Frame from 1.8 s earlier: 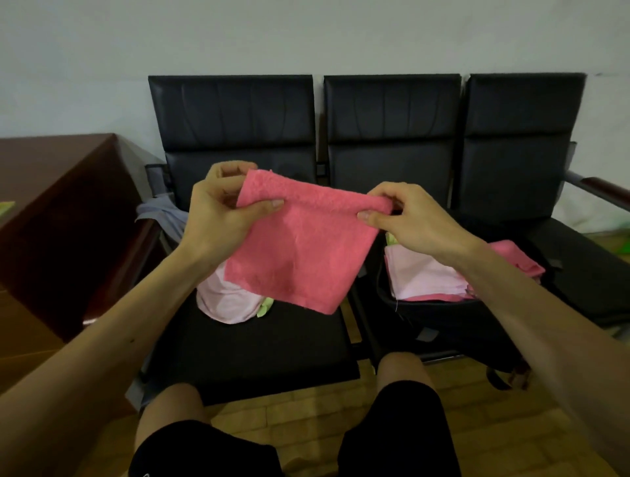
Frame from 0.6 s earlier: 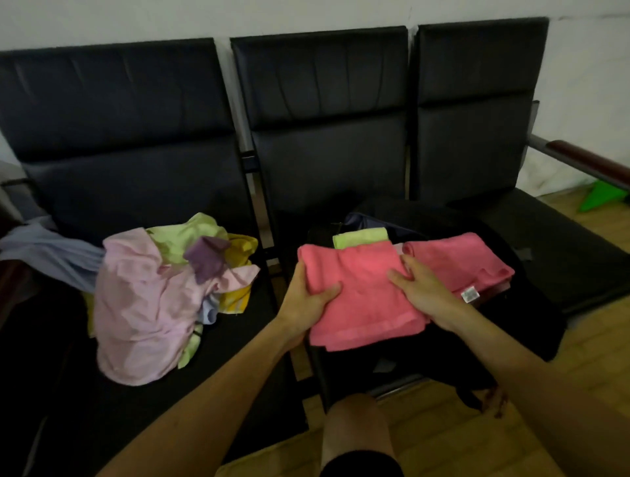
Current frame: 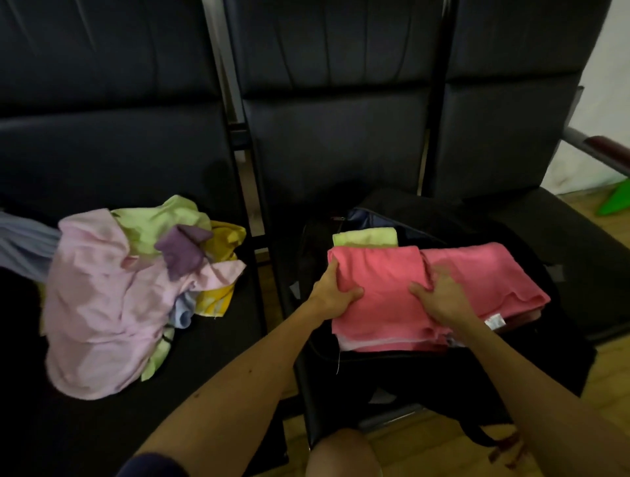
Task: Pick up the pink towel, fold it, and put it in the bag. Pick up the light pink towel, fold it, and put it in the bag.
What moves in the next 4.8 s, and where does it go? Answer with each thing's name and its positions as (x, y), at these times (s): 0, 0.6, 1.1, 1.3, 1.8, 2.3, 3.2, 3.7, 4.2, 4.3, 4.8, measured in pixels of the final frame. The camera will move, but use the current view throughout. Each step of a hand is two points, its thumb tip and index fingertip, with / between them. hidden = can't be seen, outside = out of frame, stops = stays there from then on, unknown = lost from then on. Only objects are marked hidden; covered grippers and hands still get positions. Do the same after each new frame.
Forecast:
light pink towel: (110, 305) (110, 305) (110, 305) (121, 300) (83, 309) (62, 395) (58, 464) (77, 446) outside (1, 451) (46, 420)
left hand: (363, 291)/(333, 256) (139, 368)/(133, 365) (104, 388)/(114, 383) (116, 393)/(116, 380) outside unknown
right hand: (408, 287)/(429, 272) (172, 360)/(180, 342) (134, 384)/(137, 367) (131, 399)/(134, 376) (65, 328)/(71, 318) outside unknown

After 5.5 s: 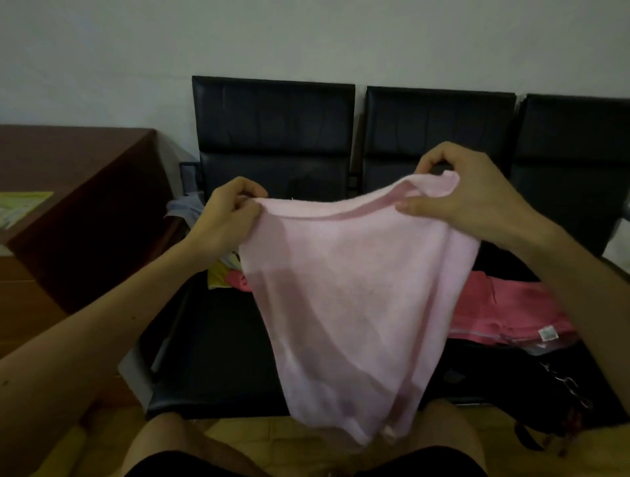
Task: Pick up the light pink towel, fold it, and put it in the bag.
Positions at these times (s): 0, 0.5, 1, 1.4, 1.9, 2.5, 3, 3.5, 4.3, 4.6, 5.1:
light pink towel: (354, 305) (319, 303) (297, 328) (298, 344) (311, 357) (312, 354) (295, 344) (293, 278) (342, 309) (335, 305) (296, 326)
left hand: (256, 201)/(265, 197) (236, 216)/(242, 226) (211, 270)/(227, 282) (245, 295)/(261, 305) (311, 320)/(322, 314) (333, 354)/(326, 316) (291, 293)/(307, 297) (265, 170)/(282, 186) (303, 163)/(313, 180) (320, 169)/(332, 176) (261, 217)/(267, 225)
right hand: (397, 199)/(415, 179) (400, 222)/(405, 232) (375, 276)/(379, 295) (347, 301)/(346, 319) (321, 317)/(315, 319) (325, 319)/(314, 326) (326, 334)/(343, 322) (350, 190)/(339, 199) (423, 184)/(398, 218) (422, 200)/(391, 215) (331, 316)/(324, 314)

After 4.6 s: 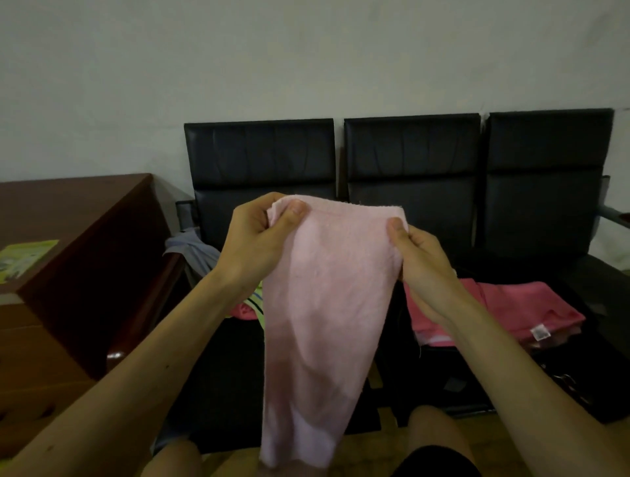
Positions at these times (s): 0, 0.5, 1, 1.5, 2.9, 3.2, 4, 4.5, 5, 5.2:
light pink towel: (323, 320) (291, 343) (317, 359) (321, 351) (324, 385) (297, 344) (297, 320) (301, 321) (301, 330) (302, 331)
left hand: (298, 200)/(309, 205) (252, 246)/(258, 253) (256, 322)/(294, 330) (299, 393)/(317, 395) (295, 327)/(299, 325) (271, 269)/(249, 247) (252, 246)/(254, 231) (271, 254)/(263, 246) (281, 237)/(283, 243) (279, 217)/(285, 220)
right hand: (391, 218)/(367, 234) (321, 330)/(315, 329) (340, 280)/(308, 285) (359, 272)/(338, 275) (356, 307)/(351, 317) (337, 265)/(338, 255) (348, 230)/(350, 210) (363, 240)/(361, 245) (379, 247)/(375, 259) (314, 348)/(313, 326)

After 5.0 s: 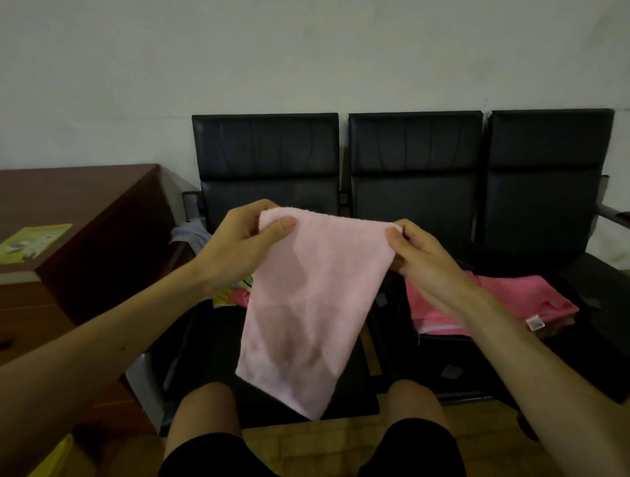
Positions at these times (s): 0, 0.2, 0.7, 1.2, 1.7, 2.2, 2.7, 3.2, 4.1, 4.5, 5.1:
light pink towel: (308, 305) (309, 306) (313, 333) (333, 342) (339, 333) (320, 273) (315, 243) (340, 251) (438, 288) (452, 296) (447, 300)
left hand: (292, 217)/(292, 224) (290, 198)/(295, 201) (269, 230)/(276, 243) (300, 296)/(330, 311) (306, 293)/(304, 299) (292, 248)/(295, 233) (292, 202)/(287, 192) (336, 202)/(333, 181) (437, 282)/(410, 255) (444, 294)/(413, 265) (349, 268)/(347, 269)
right hand: (383, 229)/(379, 241) (320, 322)/(319, 304) (343, 292)/(320, 295) (364, 277)/(338, 282) (354, 302)/(366, 289) (350, 246)/(359, 214) (361, 214)/(371, 205) (396, 229)/(399, 226) (466, 272)/(468, 265) (475, 279)/(478, 274) (381, 260)/(382, 251)

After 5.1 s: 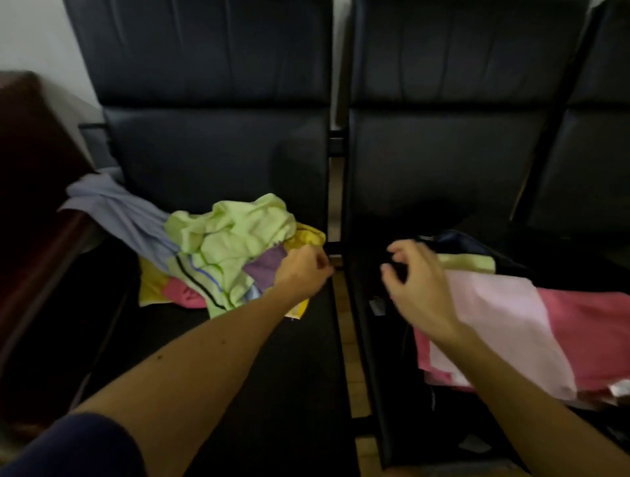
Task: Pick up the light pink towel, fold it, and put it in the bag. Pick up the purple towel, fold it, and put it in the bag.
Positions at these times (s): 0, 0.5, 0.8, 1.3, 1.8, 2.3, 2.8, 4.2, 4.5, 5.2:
small purple towel: (266, 267) (270, 269) (268, 268) (191, 243) outside hidden hidden hidden hidden hidden
left hand: (332, 269)/(328, 269) (262, 270)/(265, 263) (256, 268)/(258, 264) (194, 167)/(164, 136) (113, 296)/(132, 319) unknown
right hand: (384, 269)/(387, 253) (283, 259)/(270, 241) (272, 259)/(278, 256) (199, 151)/(216, 165) (232, 85)/(269, 159) outside unknown

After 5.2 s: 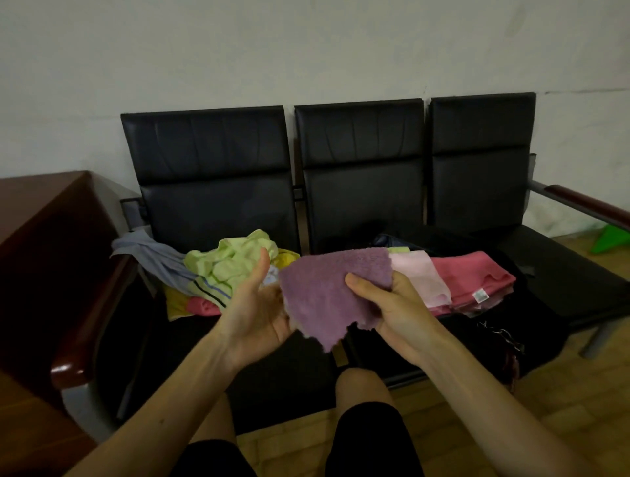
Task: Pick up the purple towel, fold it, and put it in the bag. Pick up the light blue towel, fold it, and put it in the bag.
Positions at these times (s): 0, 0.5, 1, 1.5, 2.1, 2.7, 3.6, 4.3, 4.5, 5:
small purple towel: (333, 293) (367, 333) (392, 331) (450, 288) (469, 285) (474, 275) stops
light blue towel: (156, 259) (156, 259) (156, 259) (156, 259) (156, 259) (156, 259) (156, 259) (166, 253) (210, 238) (245, 244)
left hand: (272, 251)/(318, 268) (341, 322)/(349, 308) (354, 315)/(374, 314) (432, 287)/(433, 279) (447, 285)/(451, 279) (393, 231)/(393, 228) (251, 314)/(253, 312) (241, 252)/(251, 250) (218, 189)/(235, 187) (181, 61)/(211, 57)
right hand: (349, 278)/(340, 265) (385, 316)/(379, 315) (445, 311)/(431, 328) (471, 280)/(471, 269) (480, 279)/(480, 269) (424, 253)/(436, 222) (258, 319)/(256, 307) (256, 268)/(256, 257) (236, 240)/(252, 224) (230, 170)/(232, 178)

